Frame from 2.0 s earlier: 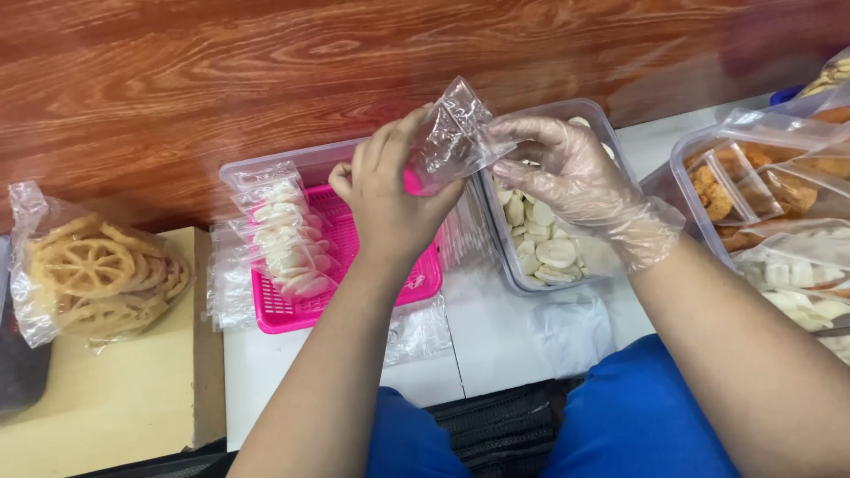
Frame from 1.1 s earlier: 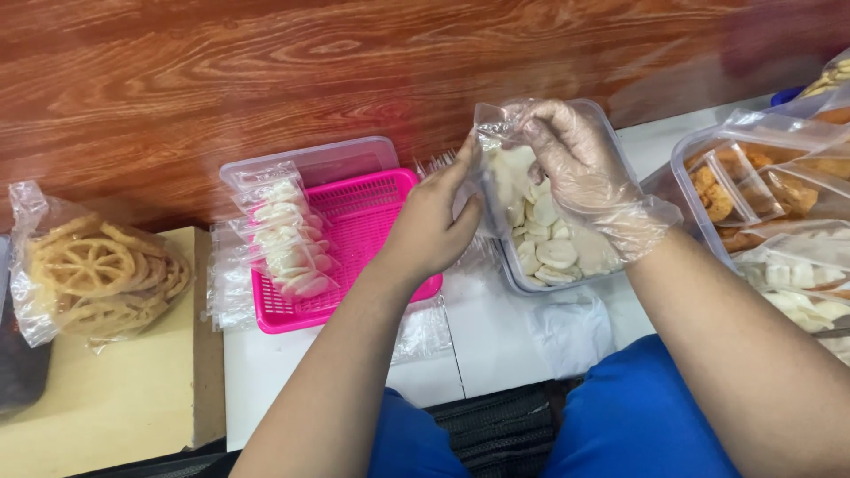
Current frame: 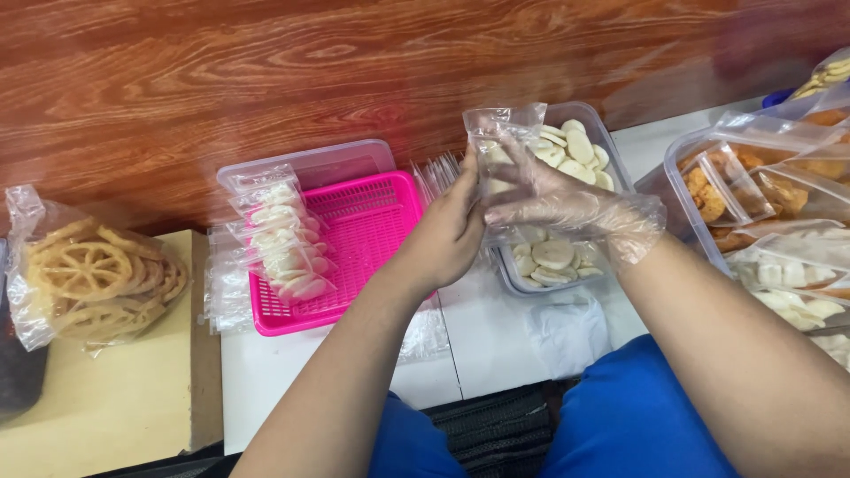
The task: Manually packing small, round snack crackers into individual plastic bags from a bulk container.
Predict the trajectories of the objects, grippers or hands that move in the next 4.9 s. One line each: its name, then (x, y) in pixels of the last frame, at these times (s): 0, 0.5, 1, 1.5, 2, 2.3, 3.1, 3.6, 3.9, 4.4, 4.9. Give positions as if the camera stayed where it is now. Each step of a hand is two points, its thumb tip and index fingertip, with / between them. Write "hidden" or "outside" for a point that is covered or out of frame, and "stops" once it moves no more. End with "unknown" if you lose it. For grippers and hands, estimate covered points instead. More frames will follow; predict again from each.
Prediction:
small clear zip bag: (507, 166) (511, 181) (543, 197) (556, 225) (552, 227) (537, 223) (545, 218) (548, 220) (549, 221) (492, 163) (536, 149)
left hand: (480, 210)/(473, 152) (489, 202)/(500, 177) (486, 195)/(462, 156) (499, 240)/(473, 144) (513, 272)/(483, 142) (473, 244)/(468, 180) (468, 242)/(462, 199) (497, 250)/(500, 189) (490, 256)/(499, 173) (482, 236)/(465, 173) (485, 184)/(396, 116)
right hand: (486, 225)/(476, 123) (533, 135)/(486, 129) (507, 156)/(482, 176) (507, 207)/(469, 167) (508, 224)/(468, 206) (506, 215)/(470, 211) (486, 200)/(477, 214) (512, 194)/(488, 214) (510, 182)/(481, 222) (530, 238)/(502, 103) (514, 156)/(531, 99)

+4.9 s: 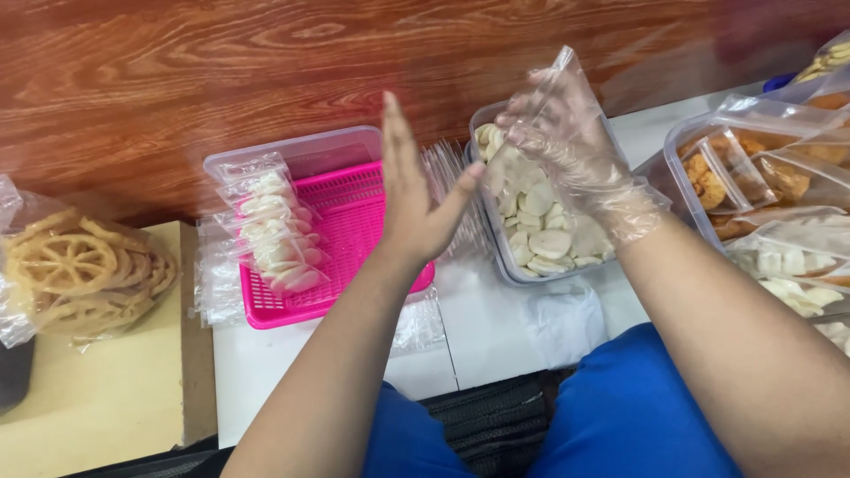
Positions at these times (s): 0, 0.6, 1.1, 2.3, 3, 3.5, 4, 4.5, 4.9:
small clear zip bag: (534, 133) (528, 156) (535, 144) (608, 124) (591, 112) (577, 121) (547, 122) (572, 112) (563, 112)
left hand: (481, 169)/(388, 98) (518, 218)/(484, 147) (512, 231)/(484, 158) (511, 237)/(498, 203) (507, 181)/(522, 155) (523, 205)/(547, 181) (501, 221)/(514, 212) (505, 226)/(524, 184) (512, 199)/(498, 208)
right hand: (511, 141)/(530, 80) (493, 140)/(518, 122) (502, 137)/(532, 94) (603, 72)/(579, 83) (604, 78)/(580, 37) (607, 87)/(535, 72) (552, 107)/(526, 33) (584, 93)/(554, 23) (573, 108)/(551, 24)

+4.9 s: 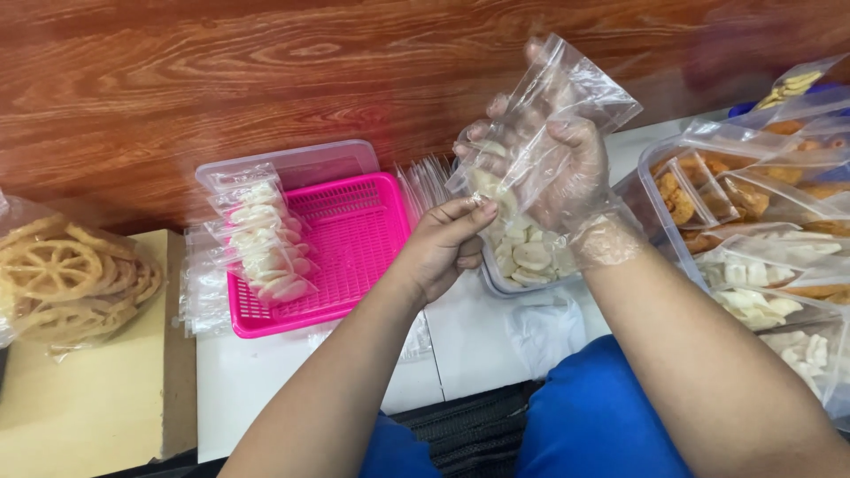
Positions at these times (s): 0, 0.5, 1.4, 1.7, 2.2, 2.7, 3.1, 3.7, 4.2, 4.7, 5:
small clear zip bag: (542, 130) (547, 127) (543, 132) (566, 123) (567, 124) (551, 132) (552, 132) (570, 125) (589, 119) (554, 138) (494, 177)
left hand: (495, 210)/(482, 219) (490, 214)/(483, 215) (489, 215)/(474, 213) (491, 224)/(461, 230) (485, 227)/(482, 207) (517, 236)/(512, 220) (514, 231)/(467, 235) (506, 226)/(510, 219) (488, 288)/(491, 295) (495, 267)/(469, 210) (509, 230)/(436, 165)
right hand: (550, 127)/(530, 51) (554, 122)/(547, 38) (547, 134)/(517, 72) (582, 113)/(560, 38) (579, 116)/(575, 32) (556, 130)/(529, 78) (563, 127)/(524, 89) (581, 116)/(574, 32) (606, 102)/(602, 20) (581, 88)/(567, 50) (560, 109)/(512, 128)

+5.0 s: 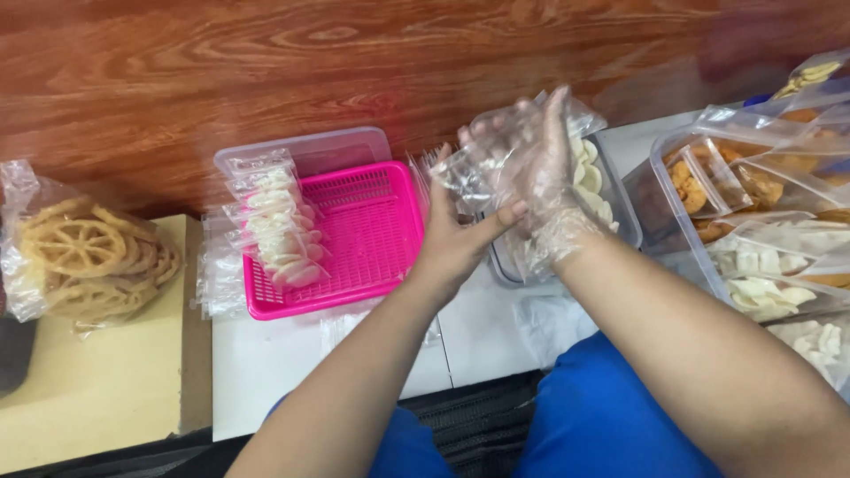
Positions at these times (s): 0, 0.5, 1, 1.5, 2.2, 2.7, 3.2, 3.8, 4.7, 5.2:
small clear zip bag: (505, 157) (416, 162) (417, 152) (385, 157) (456, 193) (451, 179) (458, 188) (457, 188) (451, 151) (451, 149)
round white cracker: hidden hidden hidden hidden hidden hidden (528, 172) (485, 185) (419, 182) (422, 188)
left hand: (519, 206)/(448, 146) (398, 145)/(384, 138) (377, 139)/(382, 127) (435, 162)/(363, 106) (482, 223)/(470, 155) (472, 215)/(445, 161) (478, 221)/(455, 162) (481, 213)/(467, 153) (424, 162)/(399, 126) (434, 158)/(438, 162)
right hand: (572, 88)/(523, 108) (496, 115)/(473, 106) (461, 137)/(461, 119) (450, 179)/(447, 145) (466, 208)/(448, 202) (552, 203)/(524, 178) (528, 178)/(520, 157) (494, 168)/(491, 150) (490, 171)/(488, 175) (497, 152)/(482, 155)

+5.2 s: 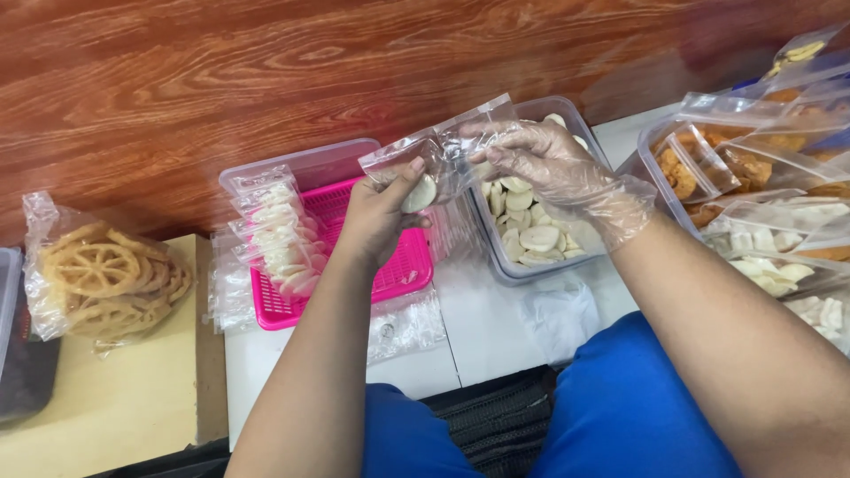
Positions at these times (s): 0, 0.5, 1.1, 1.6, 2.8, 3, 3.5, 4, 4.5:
small clear zip bag: (441, 153) (437, 151) (427, 156) (424, 156) (448, 165) (451, 177) (451, 168) (453, 171) (456, 175)
left hand: (427, 163)/(431, 167) (423, 162)/(419, 169) (418, 166)/(414, 176) (416, 168)/(412, 176) (428, 166)/(421, 183) (435, 170)/(427, 186) (453, 179)/(443, 179) (452, 195)/(429, 177) (458, 190)/(454, 180)
right hand: (483, 153)/(470, 157) (491, 139)/(489, 143) (522, 202)/(505, 177) (538, 141)/(532, 115) (503, 167)/(493, 153) (485, 200)/(478, 162) (470, 186)/(474, 155) (479, 181)/(485, 168) (489, 182)/(480, 171)

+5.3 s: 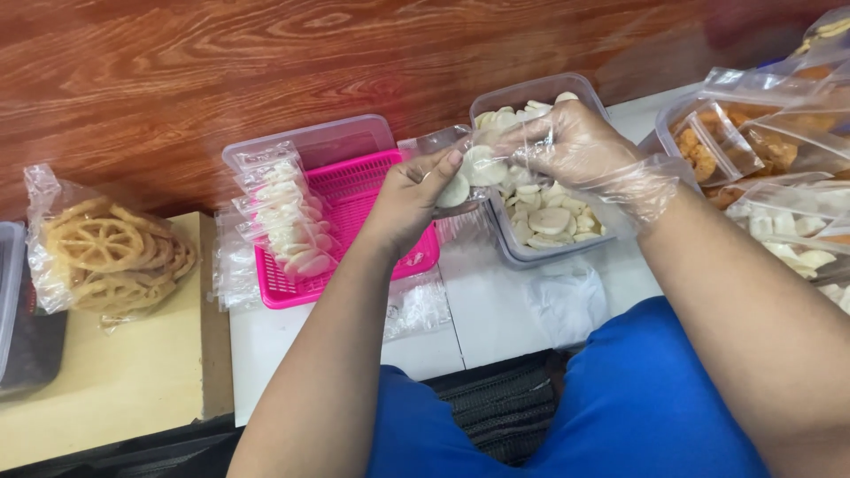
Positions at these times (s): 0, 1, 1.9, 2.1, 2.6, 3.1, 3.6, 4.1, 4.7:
small clear zip bag: (475, 159) (460, 137) (458, 142) (459, 143) (461, 151) (460, 149) (465, 146) (460, 126) (435, 122)
round white cracker: (452, 190) (430, 179) (438, 182) (440, 183) (441, 187) (430, 186) (434, 181) (419, 168) (402, 158)
round white cracker: (483, 165) (460, 154) (462, 158) (463, 161) (464, 172) (457, 176) (463, 173) (448, 157) (428, 147)
left hand: (465, 150)/(472, 147) (435, 135)/(447, 145) (445, 139)/(453, 145) (442, 139)/(456, 144) (437, 138)/(459, 149) (447, 147)/(449, 152) (451, 151)/(453, 141) (441, 155)/(437, 141) (423, 141)/(409, 128)
right hand: (490, 161)/(488, 147) (539, 126)/(491, 141) (471, 163)/(466, 140) (477, 165)/(467, 139) (483, 176)/(467, 156) (485, 178)/(461, 158) (488, 165)/(470, 157) (493, 146)/(475, 143) (513, 180)/(508, 139)

